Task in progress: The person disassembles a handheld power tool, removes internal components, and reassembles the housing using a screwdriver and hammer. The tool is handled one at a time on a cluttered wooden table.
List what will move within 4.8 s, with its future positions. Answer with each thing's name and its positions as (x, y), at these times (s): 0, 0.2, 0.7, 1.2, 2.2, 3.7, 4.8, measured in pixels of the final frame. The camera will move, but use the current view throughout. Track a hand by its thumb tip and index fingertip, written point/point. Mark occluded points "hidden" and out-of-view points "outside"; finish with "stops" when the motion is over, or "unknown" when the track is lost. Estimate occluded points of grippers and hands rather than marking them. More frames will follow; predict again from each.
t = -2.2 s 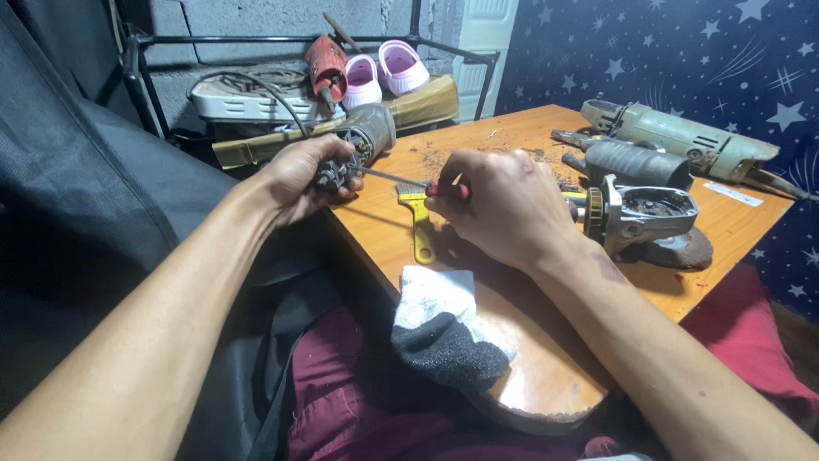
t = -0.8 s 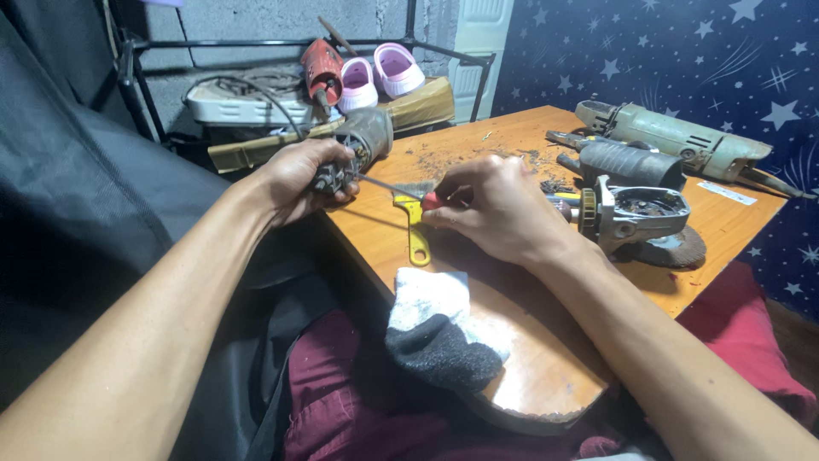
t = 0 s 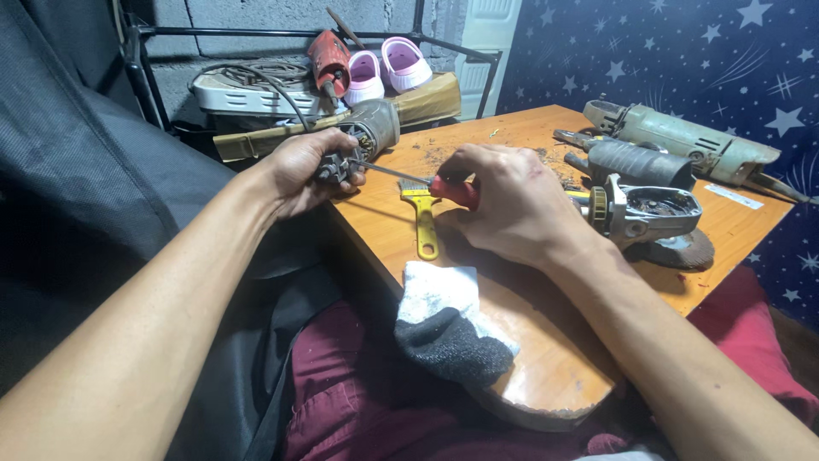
left hand: (349, 137)/(357, 152) (351, 138)/(357, 152) (352, 140)/(358, 153) (352, 142)/(358, 156) (350, 139)/(358, 154) (360, 146)/(362, 157) (367, 148)/(365, 153)
right hand: (450, 215)/(451, 186) (444, 200)/(442, 170) (432, 202)/(434, 184) (429, 203)/(428, 189) (445, 208)/(439, 179) (440, 202)/(446, 195) (433, 202)/(430, 188)

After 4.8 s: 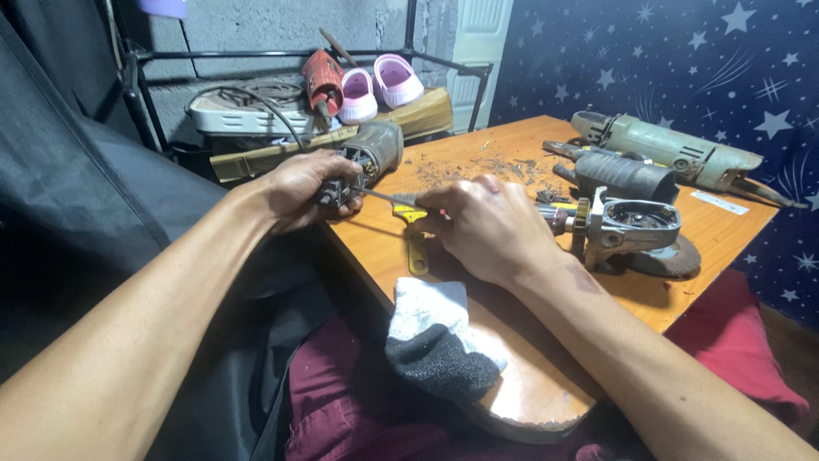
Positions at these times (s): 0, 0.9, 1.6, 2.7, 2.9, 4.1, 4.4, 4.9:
grey-green grinder motor body: (360, 161) (363, 162) (363, 163) (364, 163) (364, 165) (373, 126) (374, 155) (375, 157)
red-handled screwdriver: (426, 210) (422, 209) (422, 211) (411, 202) (411, 200) (422, 195) (427, 197) (438, 201)
left hand: (357, 164)/(356, 169) (358, 168)/(356, 171) (359, 168)/(356, 172) (352, 141)/(368, 168) (359, 146)/(369, 173) (360, 95)/(393, 128) (361, 115)/(390, 144) (365, 127)/(391, 150)
right hand: (421, 216)/(419, 202) (427, 223)/(400, 204) (428, 225)/(407, 212) (429, 209)/(411, 193) (435, 200)/(414, 190) (450, 204)/(434, 184) (443, 185)/(435, 188) (466, 149)/(473, 142)

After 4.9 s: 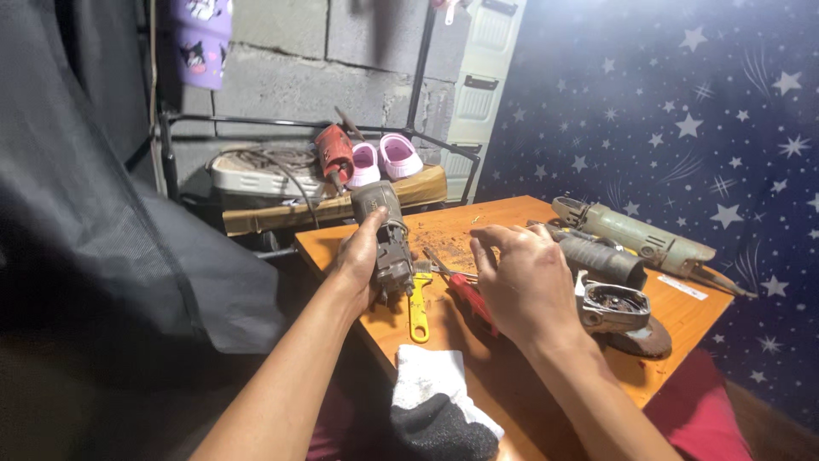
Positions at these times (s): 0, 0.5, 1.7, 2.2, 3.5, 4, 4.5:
metal gear head with armature: (599, 305) (568, 299) (530, 233) (514, 253) (559, 257) stops
black vented grinder rear cover: (601, 261) (601, 261) (601, 261) (601, 261) (605, 259) (551, 190) (482, 229)
right hand: (475, 241)/(479, 234) (496, 308)/(523, 251) (502, 227)/(481, 224) (501, 247)/(482, 230) (590, 275)/(597, 259) (539, 182)/(591, 161) (510, 207)/(499, 212)

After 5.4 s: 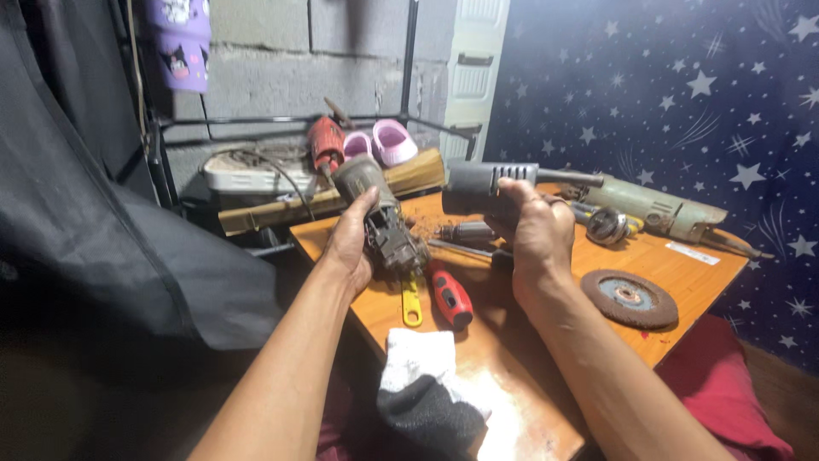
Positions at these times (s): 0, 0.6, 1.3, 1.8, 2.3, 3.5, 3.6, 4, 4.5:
grey-green grinder motor body: (380, 214) (383, 215) (357, 204) (352, 206) (357, 197) (358, 193) (360, 198) (360, 208) (357, 208)
black vented grinder rear cover: (489, 188) (443, 197) (474, 209) (440, 209) (426, 216) (413, 227) stops
left hand: (374, 187)/(398, 202) (372, 184)/(401, 197) (338, 181)/(374, 181) (341, 185)/(382, 174) (356, 180)/(393, 185) (374, 181)/(391, 186) (374, 185)/(393, 192) (368, 188)/(389, 198) (363, 188)/(390, 195)
right hand: (508, 181)/(509, 188) (454, 186)/(463, 194) (492, 186)/(498, 197) (459, 208)/(466, 210) (441, 222)/(449, 216) (413, 261)/(433, 207) (409, 263)/(427, 206) (413, 268)/(423, 204) (405, 261)/(417, 199)

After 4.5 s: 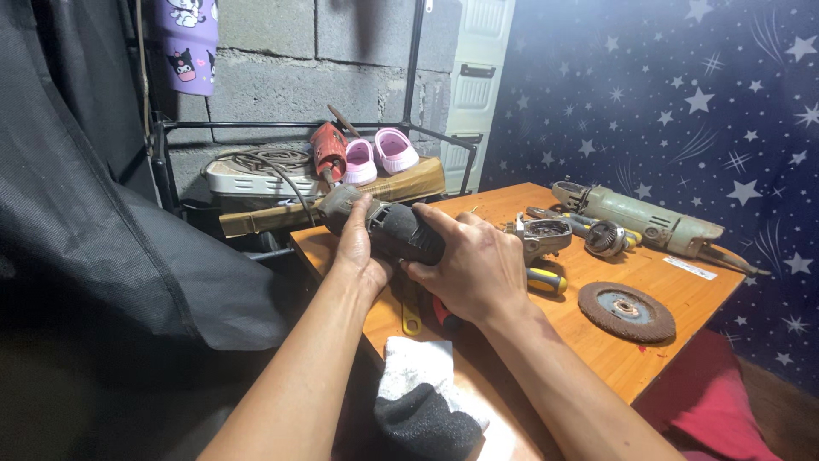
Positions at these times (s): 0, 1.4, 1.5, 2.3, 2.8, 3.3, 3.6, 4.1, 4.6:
grey-green grinder motor body: (358, 213) (371, 189) (370, 180) (373, 185) (361, 196) (361, 195) (358, 181) (361, 190) (347, 184)
left hand: (364, 193)/(391, 201) (370, 163)/(389, 172) (365, 160)/(388, 170) (368, 159)/(384, 162) (352, 176)/(369, 176) (344, 173)/(380, 181) (323, 168)/(368, 166) (352, 162)/(366, 163) (328, 158)/(349, 158)
right hand: (405, 267)/(418, 206) (406, 258)/(438, 226) (404, 259)/(439, 224) (406, 258)/(432, 226) (396, 264)/(430, 233) (399, 266)/(428, 205) (413, 272)/(435, 231) (414, 277)/(439, 238) (402, 269)/(440, 222)

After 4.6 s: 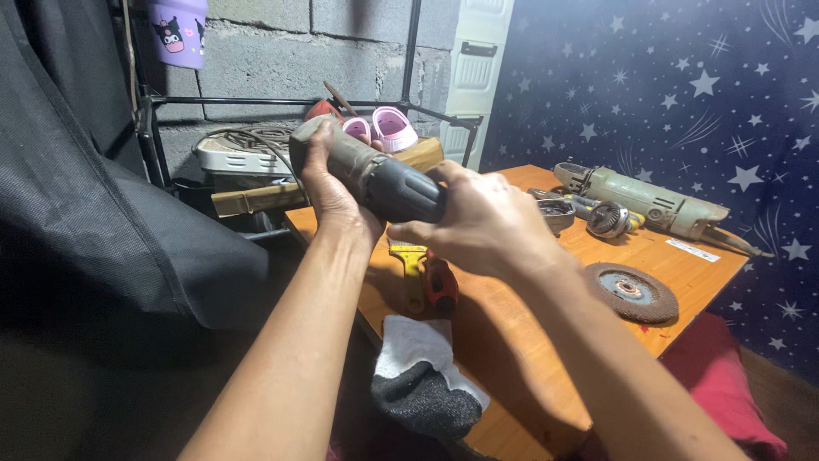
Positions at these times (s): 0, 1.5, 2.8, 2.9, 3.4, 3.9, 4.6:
grey-green grinder motor body: (343, 155) (335, 177) (331, 171) (331, 176) (355, 192) (355, 190) (350, 186)
black vented grinder rear cover: (404, 192) (403, 214) (460, 213) (452, 211) (431, 221) (447, 221) (448, 211)
left hand: (323, 125)/(345, 128) (300, 159)/(346, 152) (273, 137)/(311, 139) (275, 140)/(312, 142) (320, 156)/(348, 166) (308, 165)/(343, 168) (304, 160)/(327, 151)
right hand: (400, 243)/(441, 195) (432, 179)/(419, 231) (456, 256)/(478, 205) (449, 254)/(472, 203) (426, 262)/(454, 230) (458, 211)/(452, 221) (458, 221)/(461, 214)

